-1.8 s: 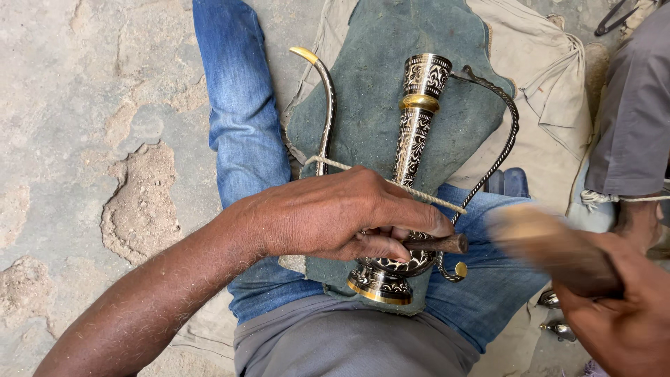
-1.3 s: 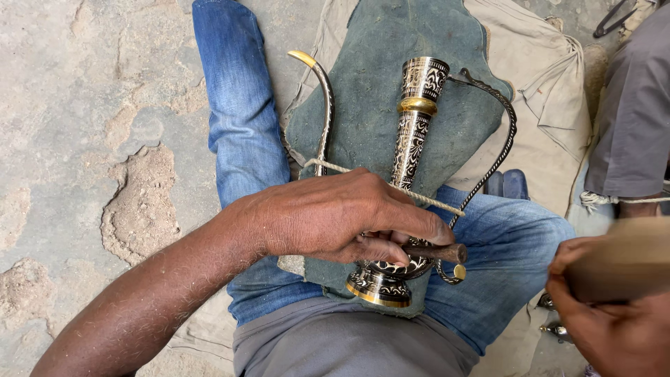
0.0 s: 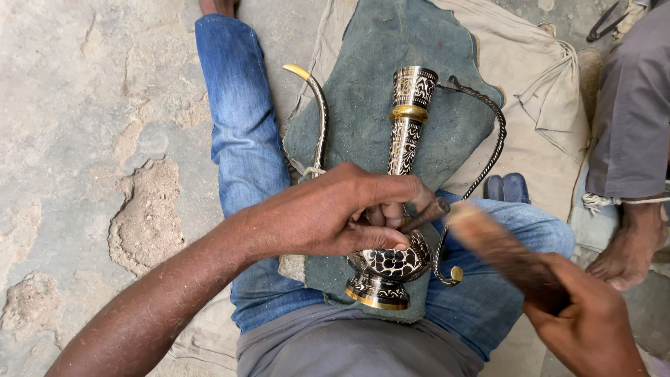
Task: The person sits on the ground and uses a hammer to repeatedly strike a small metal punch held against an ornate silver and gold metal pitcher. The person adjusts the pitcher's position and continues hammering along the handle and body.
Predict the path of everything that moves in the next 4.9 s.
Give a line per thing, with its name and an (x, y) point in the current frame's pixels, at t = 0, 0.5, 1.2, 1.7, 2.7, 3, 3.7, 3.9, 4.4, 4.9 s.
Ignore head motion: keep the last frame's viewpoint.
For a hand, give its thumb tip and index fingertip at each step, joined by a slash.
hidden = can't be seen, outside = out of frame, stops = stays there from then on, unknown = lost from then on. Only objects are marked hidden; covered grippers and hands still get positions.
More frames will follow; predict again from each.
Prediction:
wooden mallet stick: (513, 260) (594, 196) (529, 235) (536, 212) (527, 129) (492, 177) (576, 159) (581, 162) (502, 217) (576, 195)
small metal punch: (421, 219) (416, 209) (416, 231) (377, 192) (387, 196) (390, 200) (403, 206) (404, 207) (407, 214) (413, 218)
left hand: (403, 247)/(430, 209) (403, 240)/(429, 195) (397, 253)/(424, 221) (383, 219)/(362, 200) (389, 229)/(396, 176) (392, 230)/(400, 176) (397, 236)/(416, 188) (397, 236)/(414, 191) (396, 244)/(416, 195) (397, 251)/(420, 202)
right hand: (527, 301)/(531, 265) (543, 253)/(554, 221) (537, 268)/(542, 237) (520, 258)/(526, 230) (540, 210)/(534, 177) (540, 223)/(525, 188) (535, 219)/(545, 182) (544, 237)/(537, 212) (534, 253)/(524, 224) (538, 256)/(542, 235)

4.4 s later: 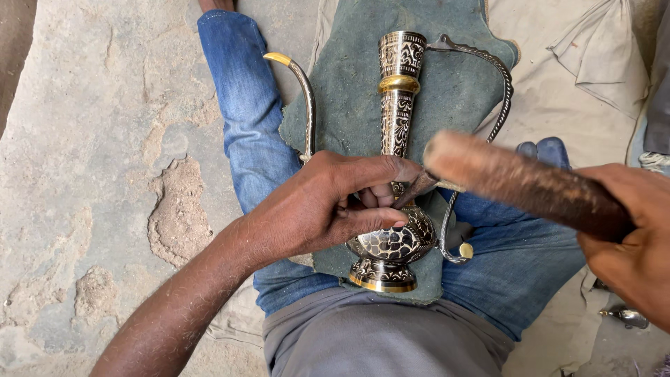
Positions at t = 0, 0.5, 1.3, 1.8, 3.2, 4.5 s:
wooden mallet stick: (532, 186) (626, 154) (595, 199) (664, 237) outside outside
small metal punch: (412, 192) (419, 195) (424, 189) (454, 194) (454, 192) (465, 213)
left hand: (401, 224)/(421, 171) (403, 231)/(426, 178) (411, 225)/(435, 179) (444, 225)/(476, 176) (439, 227)/(453, 183) (446, 242)/(477, 207)
right hand: (572, 225)/(558, 193) (580, 227)/(585, 204) (579, 246)/(592, 223) (602, 235)/(601, 235) (625, 256)/(625, 238) (614, 276)/(622, 253)

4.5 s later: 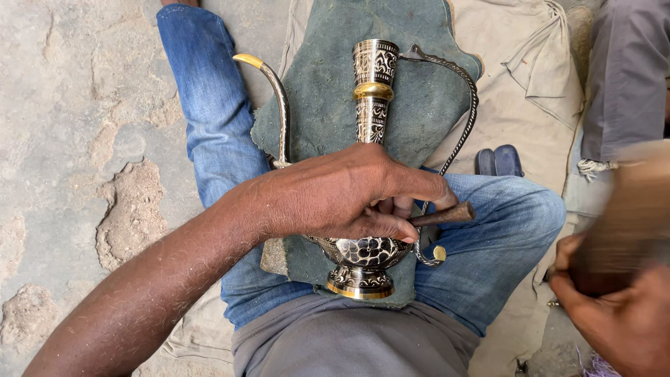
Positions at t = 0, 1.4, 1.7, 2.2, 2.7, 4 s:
wooden mallet stick: (626, 225) (625, 277) (626, 266) (525, 238) (616, 213) (595, 219)
small metal punch: (438, 217) (441, 231) (445, 218) (438, 214) (420, 204) (424, 215)
left hand: (421, 245)/(449, 211) (420, 253)/(461, 223) (424, 246)/(454, 214) (423, 242)/(451, 210) (408, 238)/(432, 192) (412, 245)/(429, 202)
right hand: (561, 271)/(566, 250) (564, 268)/(582, 259) (552, 275)/(566, 260) (530, 283)/(538, 264) (545, 258)/(560, 247) (546, 267)/(542, 248)

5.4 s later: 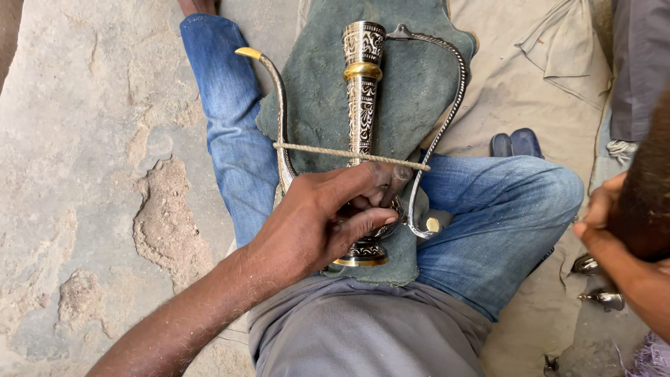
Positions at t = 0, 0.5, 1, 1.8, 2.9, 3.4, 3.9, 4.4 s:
wooden mallet stick: (647, 188) (576, 177) (581, 155) (549, 167) (588, 181) (531, 189) (636, 150) (558, 182)
small metal punch: (392, 190) (398, 196) (399, 189) (394, 190) (394, 193) (396, 196) (396, 199) (413, 193)
left hand: (393, 221)/(404, 177) (395, 225)/(403, 185) (393, 219)/(405, 176) (390, 221)/(402, 174) (393, 221)/(402, 177) (393, 223)/(407, 180) (392, 227)/(403, 184) (400, 224)/(427, 177)
right hand: (580, 230)/(594, 217) (590, 219)/(589, 198) (586, 213)/(595, 189) (578, 220)/(585, 198) (581, 218)/(572, 186) (577, 217)/(579, 194) (582, 225)/(590, 212) (542, 240)/(553, 211)

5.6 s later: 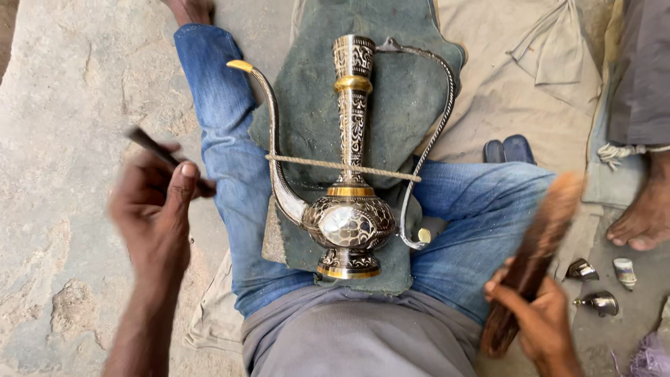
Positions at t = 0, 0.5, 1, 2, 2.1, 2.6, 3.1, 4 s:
wooden mallet stick: (534, 264) (530, 264) (600, 250) (596, 204) outside outside (625, 224) (665, 252)
small metal punch: (167, 159) (209, 192) (387, 208) (424, 207) (427, 207) (433, 215) (439, 225) (442, 239)
left hand: (188, 168)/(181, 156) (222, 204)/(220, 195) (383, 238)/(391, 197) (412, 236)/(443, 184) (413, 240)/(450, 189) (413, 244)/(456, 195) (414, 254)/(458, 208) (411, 263)/(464, 230)
right hand: (493, 287)/(506, 264) (493, 276)/(506, 262) (509, 288)/(523, 256) (621, 245)/(637, 199) (610, 237)/(632, 203) (594, 241)/(610, 213) (612, 254)/(632, 224) (591, 259)/(614, 249)

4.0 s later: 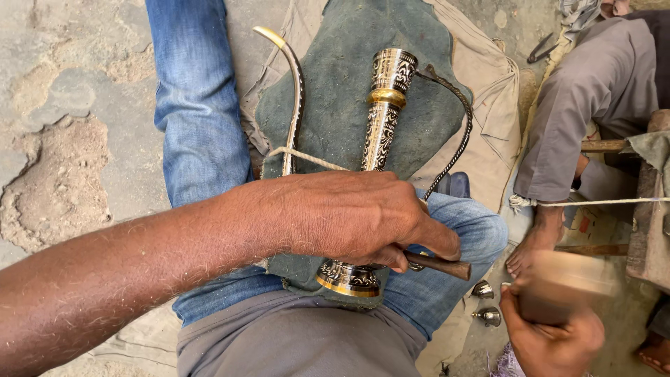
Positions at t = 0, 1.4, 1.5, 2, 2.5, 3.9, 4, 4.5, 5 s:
wooden mallet stick: (560, 288) (574, 333) (564, 335) (472, 271) hidden (472, 206) (542, 173) (474, 229) (506, 227)
small metal punch: (433, 263) (429, 271) (427, 270) (140, 112) (248, 193) (403, 197) (401, 199) (406, 205) (414, 213)
left hand: (401, 281)/(455, 257) (397, 285)/(456, 270) (397, 282)/(452, 267) (177, 100)/(166, 98) (257, 202)/(250, 193) (389, 228)/(411, 181) (389, 229)/(411, 182) (395, 232)/(419, 189) (399, 239)/(434, 200)
right hand: (510, 287)/(528, 282) (505, 303)/(527, 291) (506, 304)/(530, 292) (435, 278)/(449, 272) unknown

